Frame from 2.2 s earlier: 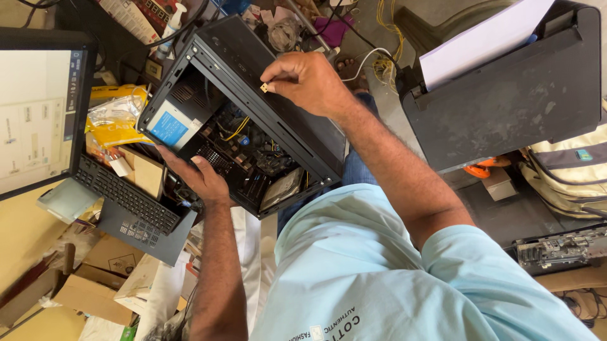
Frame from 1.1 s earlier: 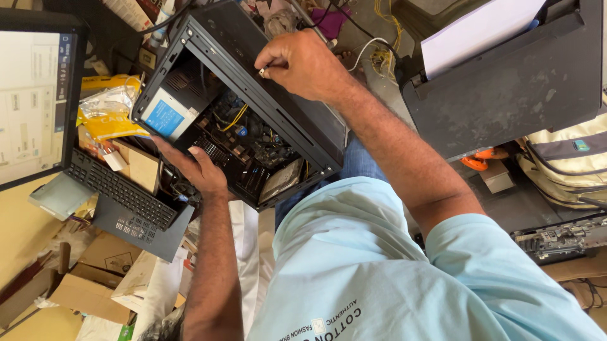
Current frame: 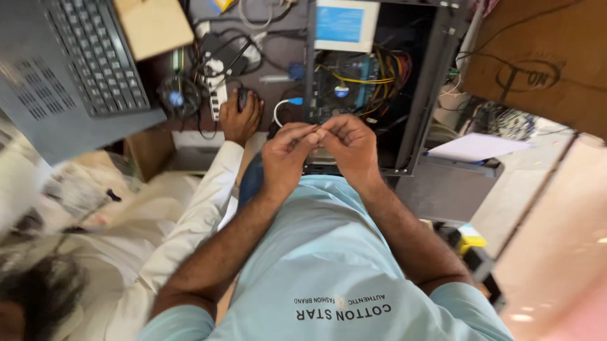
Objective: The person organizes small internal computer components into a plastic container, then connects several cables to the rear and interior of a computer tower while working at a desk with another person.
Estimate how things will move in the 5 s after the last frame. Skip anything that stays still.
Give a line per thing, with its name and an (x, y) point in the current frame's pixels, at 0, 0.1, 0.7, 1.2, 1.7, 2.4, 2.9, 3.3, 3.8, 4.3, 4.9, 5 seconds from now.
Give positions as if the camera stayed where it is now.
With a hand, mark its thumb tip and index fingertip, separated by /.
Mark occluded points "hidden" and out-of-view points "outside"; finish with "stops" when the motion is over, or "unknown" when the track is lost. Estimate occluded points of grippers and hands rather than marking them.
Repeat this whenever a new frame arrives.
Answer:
small USB dongle: (318, 130) (317, 126) (265, 75) (294, 56) (293, 94) (299, 93) (304, 89) (301, 86) (304, 85) hidden hidden hidden
left hand: (315, 138)/(316, 129) (319, 141)/(317, 125) (265, 74)/(262, 72) (293, 56)/(295, 57) (290, 93)/(292, 96) (302, 88)/(303, 94) (303, 87)/(303, 93) (300, 88)/(299, 91) (303, 85)/(301, 93) (306, 85)/(303, 94) (299, 83)/(297, 90) (291, 85)/(289, 94)
right hand: (322, 134)/(323, 130) (319, 132)/(320, 125) (427, 95)/(445, 82) (477, 93)/(450, 78) (484, 86)/(458, 70) (482, 77)/(450, 60) (482, 79)/(457, 61) (476, 73)/(456, 53) (469, 75)/(453, 57) (476, 78)/(468, 60) (469, 72)/(461, 54) (475, 70)/(464, 53)

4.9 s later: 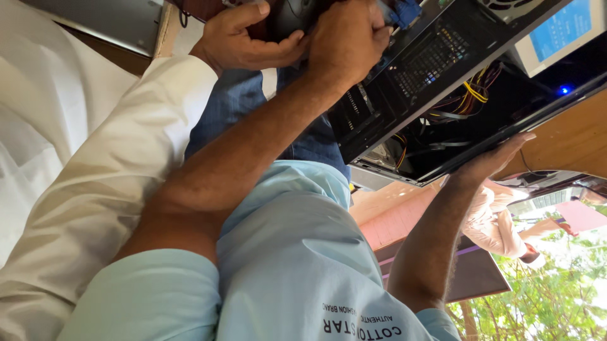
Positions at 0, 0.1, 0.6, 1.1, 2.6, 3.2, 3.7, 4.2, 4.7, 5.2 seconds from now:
small USB dongle: hidden hidden (378, 47) (378, 39) (375, 40) (370, 15) outside outside (377, 8) (380, 10)
left hand: (389, 31)/(377, 37) (385, 32)/(370, 40) (380, 47)/(366, 50) (380, 38)/(368, 40) (378, 41)/(365, 43) (376, 29)/(368, 25) (356, 18)/(359, 1) (351, 7)/outside (381, 6)/outside (377, 11)/(377, 7)
right hand: (531, 139)/(523, 105) (535, 140)/(525, 106) (541, 139)/(529, 99) (532, 134)/(519, 95) (513, 134)/(528, 106) (500, 141)/(524, 116) (531, 146)/(534, 114) (535, 131)/(525, 96) (528, 123)/(510, 92) (530, 118)/(515, 84)

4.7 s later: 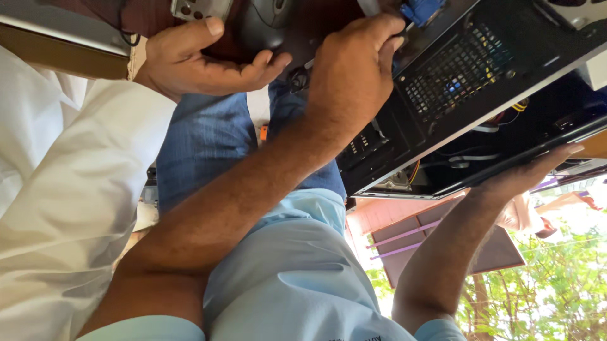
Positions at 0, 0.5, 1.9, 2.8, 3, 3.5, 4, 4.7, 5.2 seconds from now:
small USB dongle: (397, 40) (400, 41) hidden (414, 35) (409, 35) (399, 35) hidden hidden hidden
left hand: (402, 38)/(402, 21) (397, 42)/(397, 38) (403, 52)/(395, 51) (399, 42)/(405, 26) (407, 36)/(406, 31) (393, 34)/(396, 20) (405, 30)/(395, 7) (399, 38)/(388, 28) (385, 1)/outside
right hand: (574, 150)/(551, 107) (578, 146)/(558, 99) (569, 155)/(578, 113) (575, 148)/(569, 103) (580, 146)/(564, 107) (577, 137)/(560, 98) (573, 139)/(569, 97) (560, 135)/(543, 101) (577, 139)/(560, 102)

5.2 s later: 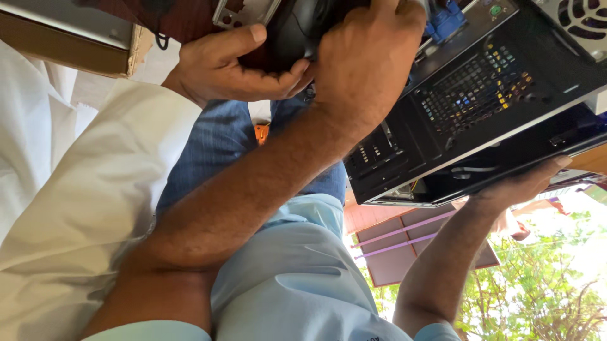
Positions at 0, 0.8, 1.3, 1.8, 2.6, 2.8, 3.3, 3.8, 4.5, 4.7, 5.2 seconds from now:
small USB dongle: hidden hidden (403, 46) (391, 38) (394, 28) (392, 29) (388, 32) (384, 35) (386, 43) (388, 39) (393, 35)
left hand: (399, 24)/(400, 14) (398, 55)/(415, 31) (396, 46)/(413, 31) (392, 35)/(391, 26) (391, 24)/(387, 23) (391, 24)/(388, 24) (391, 29)/(390, 27) (389, 32)/(390, 15) (390, 37)/(393, 26) (388, 34)/(391, 26) (393, 30)/(397, 25)
right hand: (567, 162)/(551, 125) (571, 154)/(539, 131) (578, 151)/(541, 137) (573, 140)/(540, 119) (576, 140)/(556, 108) (573, 141)/(552, 109) (575, 135)/(551, 106) (573, 137)/(547, 107) (567, 142)/(546, 114) (567, 142)/(547, 118) (519, 124)/(544, 111)

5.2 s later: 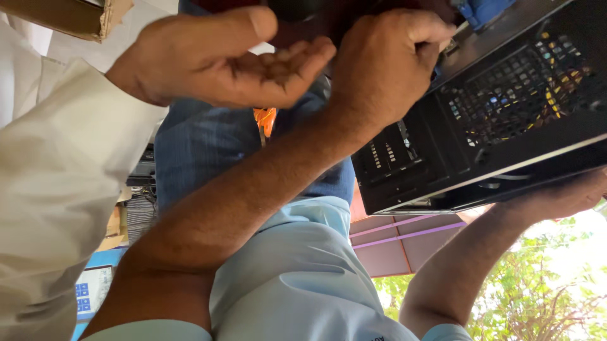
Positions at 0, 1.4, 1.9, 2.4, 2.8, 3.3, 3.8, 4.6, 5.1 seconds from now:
small USB dongle: (444, 43) (454, 34) (441, 39) hidden hidden hidden hidden hidden hidden
left hand: (445, 36)/(451, 32) (446, 36)/(459, 33) (434, 45)/(461, 31) (335, 94)/(395, 5) (336, 172)/(354, 141) (297, 180)/(295, 140) (293, 222)/(285, 165) (169, 179)/(138, 102) (73, 148)/(7, 89)
right hand: (564, 150)/(591, 138) outside/(586, 152) outside/(572, 164) (606, 175)/(564, 166) outside/(579, 150) outside outside/(606, 2) outside outside

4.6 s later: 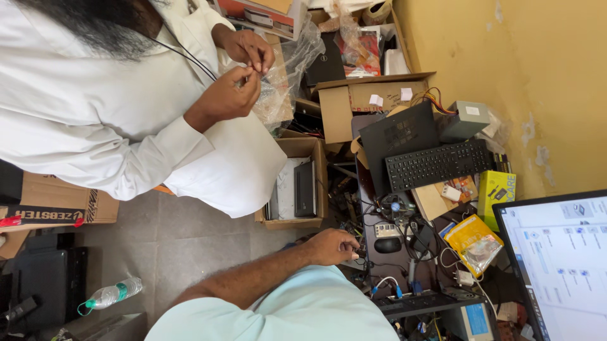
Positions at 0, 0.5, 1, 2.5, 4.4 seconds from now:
left hand: (356, 259)/(356, 249) (336, 244)/(337, 232) (275, 147)/(256, 127) (269, 120)/(229, 114) (272, 131)/(238, 127)
right hand: (434, 311)/(434, 320) (433, 293)/(435, 302) (439, 338)/outside outside (487, 323)/(488, 323)

